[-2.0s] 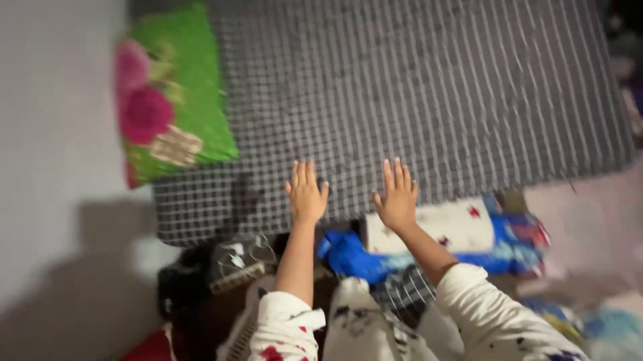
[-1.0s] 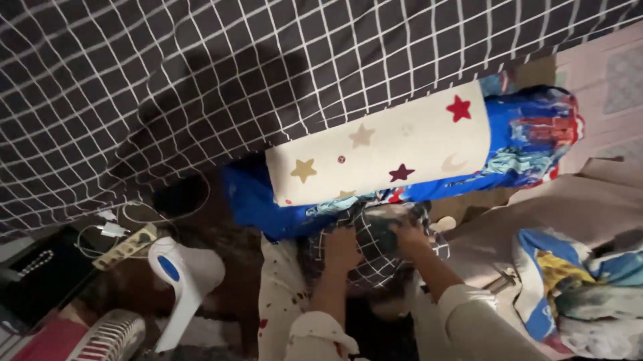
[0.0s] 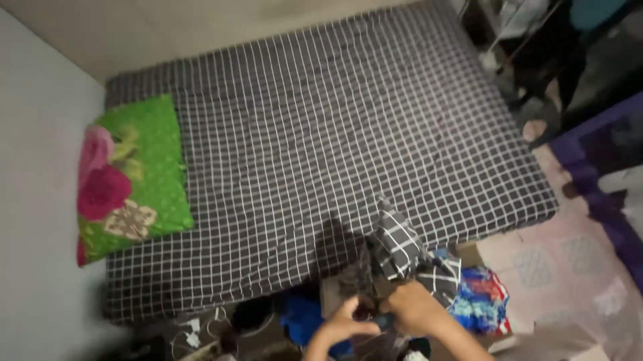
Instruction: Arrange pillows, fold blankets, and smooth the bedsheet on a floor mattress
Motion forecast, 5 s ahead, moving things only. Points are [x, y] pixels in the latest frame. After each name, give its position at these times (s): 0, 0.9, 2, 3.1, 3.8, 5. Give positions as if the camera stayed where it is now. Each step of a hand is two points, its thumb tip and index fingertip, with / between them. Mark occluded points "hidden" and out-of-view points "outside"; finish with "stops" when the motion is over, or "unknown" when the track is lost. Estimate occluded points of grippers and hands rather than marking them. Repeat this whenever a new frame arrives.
gray checkered pillow: [400, 276] [435, 338] [367, 298] [398, 266] [404, 212] [321, 288]
left hand: [372, 320]/[371, 304] [350, 166]/[361, 171] [321, 130]/[348, 125] [279, 179]/[267, 171] [391, 275]/[333, 243] [229, 343]/[221, 320]
right hand: [398, 326]/[388, 315] [534, 311]/[539, 318] [482, 233]/[509, 158] [469, 169]/[468, 139] [504, 131]/[525, 97] [407, 146]/[398, 147]

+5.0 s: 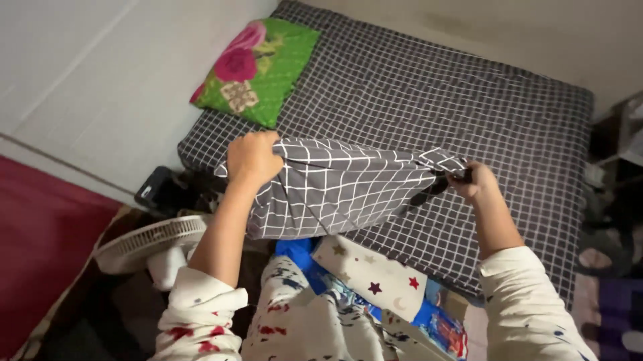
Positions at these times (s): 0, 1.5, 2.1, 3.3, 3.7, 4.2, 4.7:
gray checkered pillow: [337, 186] [265, 85] stops
white star-patterned blanket: [372, 276] [372, 276] [372, 276] [387, 298] [381, 287] [351, 259] [373, 212]
left hand: [274, 156]/[278, 142] [260, 138]/[258, 116] [333, 194]/[342, 173] [341, 270]/[342, 276] [348, 300]/[348, 306] [350, 262]/[354, 262] [361, 220]/[369, 221]
right hand: [466, 164]/[458, 162] [297, 132]/[306, 124] [359, 216]/[378, 200] [349, 287]/[360, 277] [365, 293]/[377, 284] [380, 280]/[398, 274] [396, 222]/[421, 191]

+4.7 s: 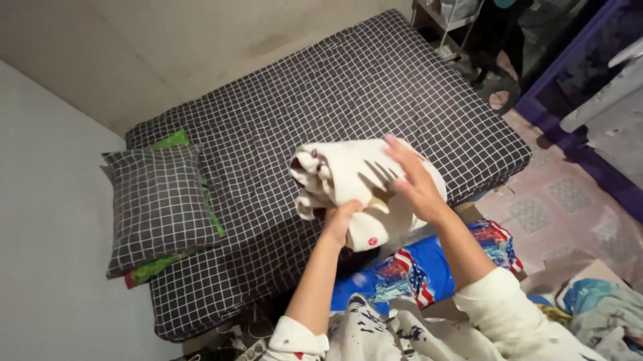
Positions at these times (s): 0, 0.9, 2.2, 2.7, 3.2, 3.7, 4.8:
white star-patterned blanket: [367, 193] [308, 174] [310, 275] [318, 282] [161, 244] [129, 215] [129, 215]
left hand: [361, 205]/[364, 202] [304, 214]/[290, 181] outside/[227, 358] outside outside [182, 304]/[175, 314] [283, 196]/[262, 177]
right hand: [396, 180]/[385, 152] [378, 187]/[352, 198] [373, 213]/[367, 223] [359, 220]/[351, 223] [140, 136]/[138, 132] [173, 231]/[167, 228] [354, 181]/[354, 163]

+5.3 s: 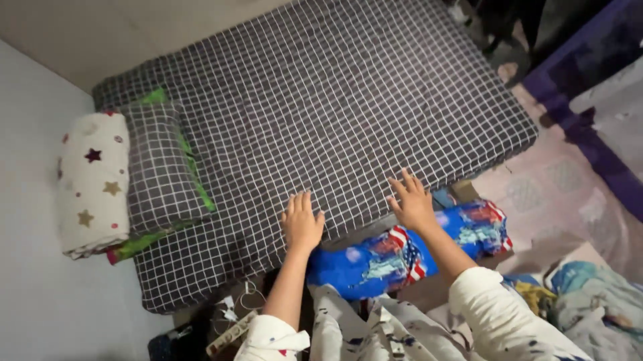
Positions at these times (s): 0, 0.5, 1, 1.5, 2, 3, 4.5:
blue printed bolster pillow: [407, 253] [407, 253] [407, 253] [420, 243] [414, 244] [382, 190] [283, 200]
left hand: [322, 213]/[306, 192] [354, 270]/[345, 253] [367, 271]/[363, 255] [364, 269]/[364, 264] [390, 257]/[387, 256] [408, 147]/[415, 150] [127, 292]/[167, 297]
right hand: [388, 200]/[389, 179] [394, 254]/[394, 236] [382, 262]/[382, 248] [389, 264]/[388, 253] [408, 271]/[407, 254] [440, 190]/[449, 157] [330, 146]/[318, 125]

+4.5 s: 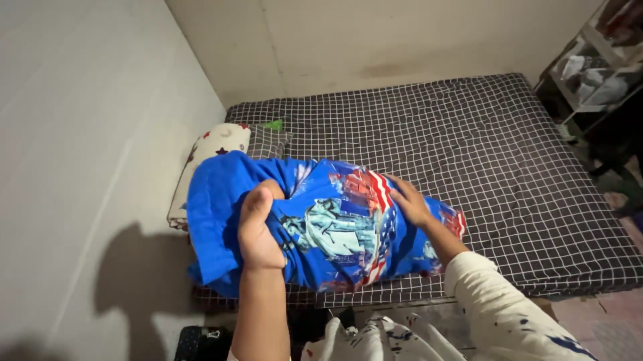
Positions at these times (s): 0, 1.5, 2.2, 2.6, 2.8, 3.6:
blue printed bolster pillow: [337, 226] [329, 263] [298, 106] [293, 106] stops
left hand: [261, 192]/[271, 210] [205, 263]/[212, 276] [163, 85]/[129, 68] [252, 161]/[233, 138] [280, 173]/[261, 152] [336, 189]/[319, 168]
right hand: [392, 192]/[389, 175] [389, 222]/[386, 220] [320, 37]/[314, 19] [310, 171]/[306, 155] [323, 181]/[323, 162] [377, 183]/[378, 160]

